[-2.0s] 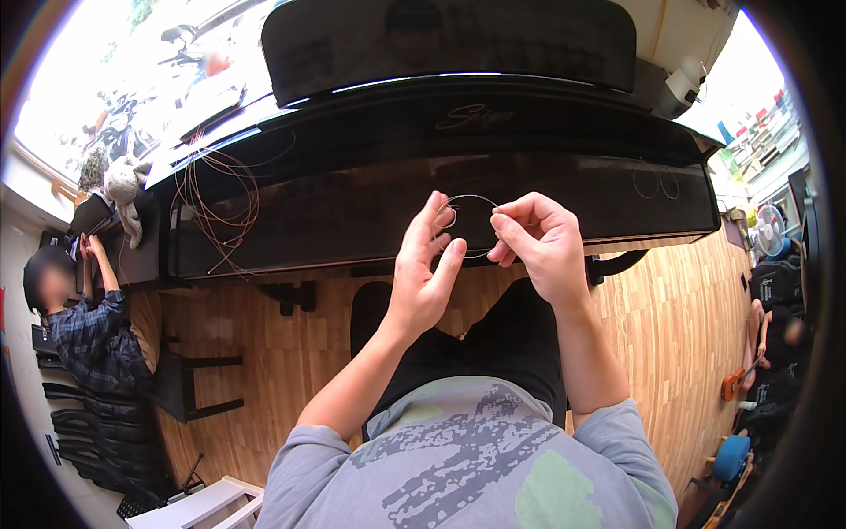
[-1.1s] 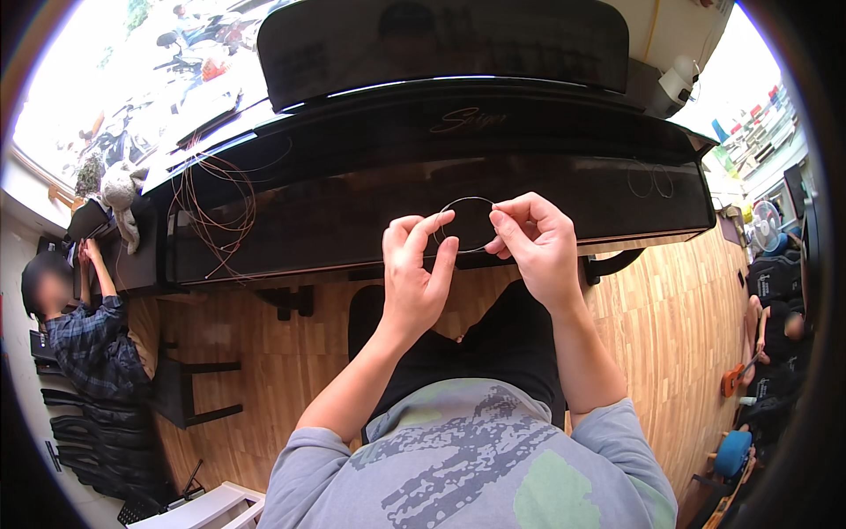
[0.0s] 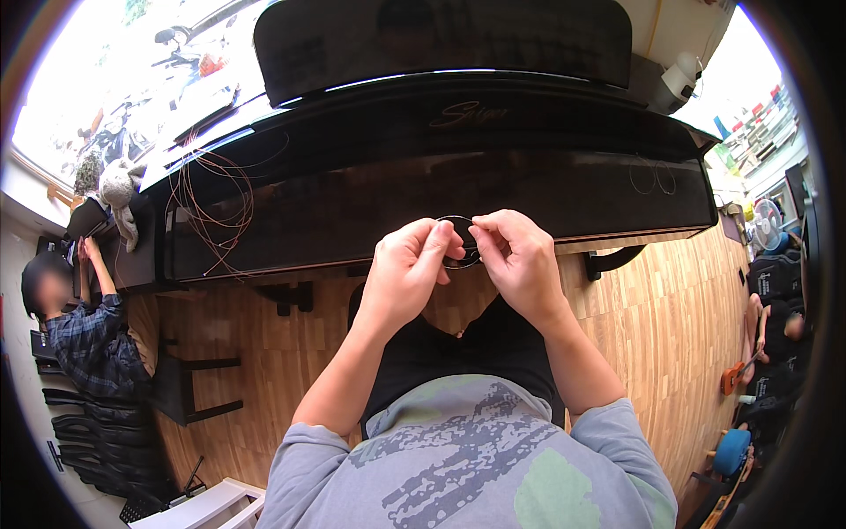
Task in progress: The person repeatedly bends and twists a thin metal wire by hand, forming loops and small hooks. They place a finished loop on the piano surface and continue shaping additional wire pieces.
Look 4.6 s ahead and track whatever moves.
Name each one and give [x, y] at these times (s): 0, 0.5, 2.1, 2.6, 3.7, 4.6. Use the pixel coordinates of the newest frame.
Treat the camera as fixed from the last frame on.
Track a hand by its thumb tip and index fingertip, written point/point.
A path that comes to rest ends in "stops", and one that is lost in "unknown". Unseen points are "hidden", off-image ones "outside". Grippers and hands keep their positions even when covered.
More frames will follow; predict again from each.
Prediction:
thin silver wire loop: [455, 242] [456, 241] [457, 238] [454, 236] [466, 236] [464, 224]
left hand: [448, 224]/[457, 247] [451, 238]/[468, 232] [439, 238]/[442, 231] [429, 229]/[431, 217] [428, 259]/[442, 251] [428, 238]/[442, 238]
right hand: [481, 231]/[483, 225] [482, 226]/[480, 228] [484, 226]/[484, 231] [482, 226]/[482, 229] [485, 216]/[486, 222] [489, 207]/[493, 210]

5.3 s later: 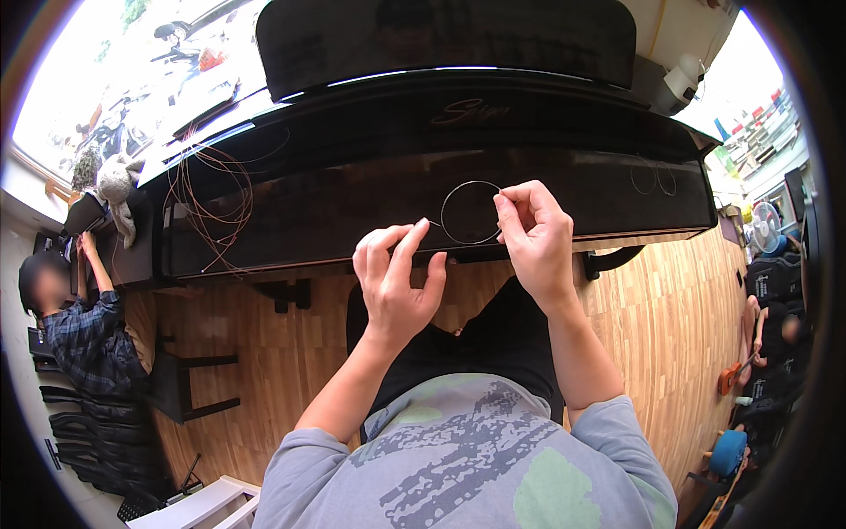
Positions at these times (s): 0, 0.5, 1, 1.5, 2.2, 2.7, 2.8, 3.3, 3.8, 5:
thin silver wire loop: [472, 213] [460, 216] [454, 219] [461, 221] [464, 220] [456, 206] [456, 209] [458, 228] [449, 236] [448, 267]
left hand: [434, 255]/[425, 225] [457, 242]/[458, 216] [444, 236]/[445, 208] [452, 246]/[462, 230] [412, 209]/[430, 199] [424, 207]/[436, 225] [420, 207]/[432, 230] [418, 217]/[433, 238] [445, 259]/[451, 248] [447, 256]/[452, 242]
right hand: [502, 198]/[503, 205] [491, 208]/[494, 213] [483, 212]/[488, 216] [490, 206]/[491, 213] [488, 200]/[490, 202] [472, 247]/[458, 228] [459, 267]/[448, 263] [444, 269]/[441, 258] [464, 263]/[456, 252] [481, 257]/[472, 232]

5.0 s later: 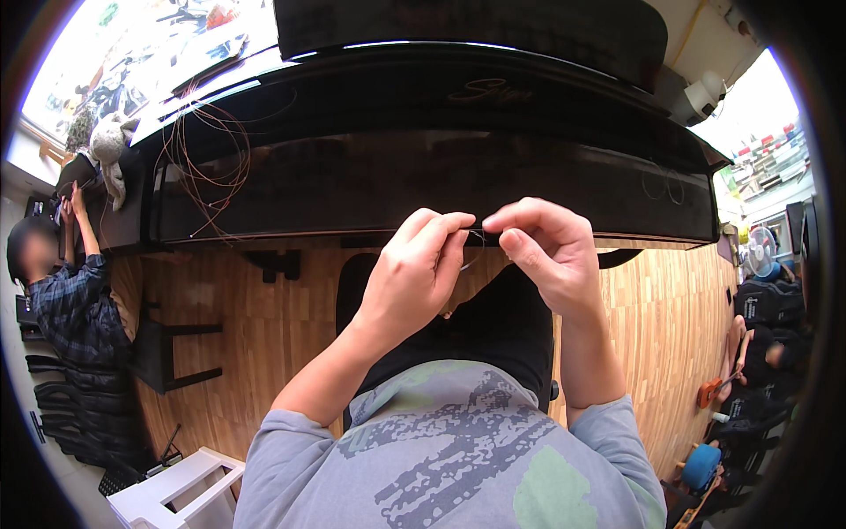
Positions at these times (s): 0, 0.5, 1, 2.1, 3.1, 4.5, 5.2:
left hand: [460, 237]/[467, 223] [464, 229]/[468, 231] [447, 208]/[463, 216] [479, 238]/[463, 212] [455, 218]/[473, 212] [472, 231]/[470, 213] [470, 246]/[478, 222]
right hand: [501, 242]/[493, 215] [530, 182]/[512, 170] [489, 242]/[489, 230] [507, 252]/[509, 198] [526, 211]/[520, 198] [494, 241]/[492, 231] [495, 241]/[493, 223]

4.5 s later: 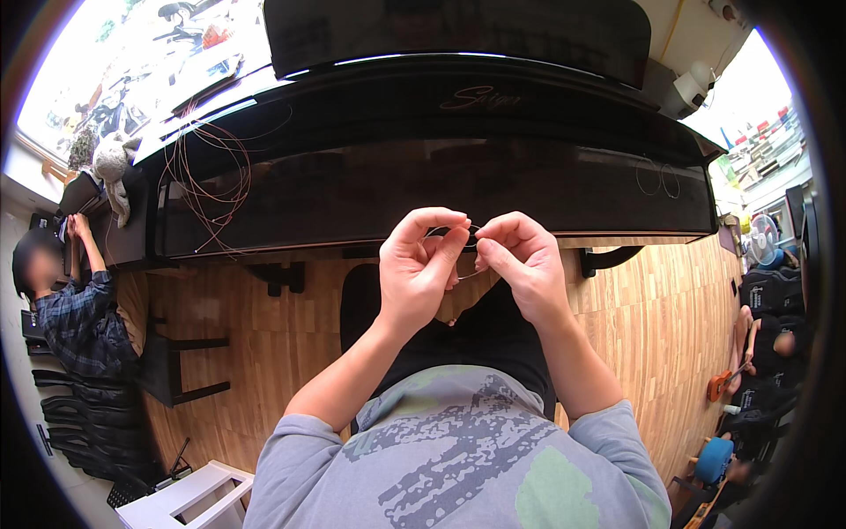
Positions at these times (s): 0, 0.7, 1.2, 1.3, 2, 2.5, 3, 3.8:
thin silver wire loop: [460, 251] [463, 260] [454, 263] [454, 263] [452, 261] [459, 262] [465, 275] [461, 269]
left hand: [462, 236]/[460, 219] [462, 251]/[468, 227] [463, 273]/[454, 237] [459, 277]/[450, 239] [461, 241]/[446, 226] [466, 248]/[457, 224] [464, 239]/[469, 246] [458, 244]/[455, 245]
right hand: [484, 245]/[482, 235] [486, 244]/[483, 227] [480, 248]/[479, 221] [481, 251]/[479, 222] [480, 250]/[474, 232] [488, 241]/[478, 235] [484, 246]/[482, 238] [509, 250]/[492, 225]

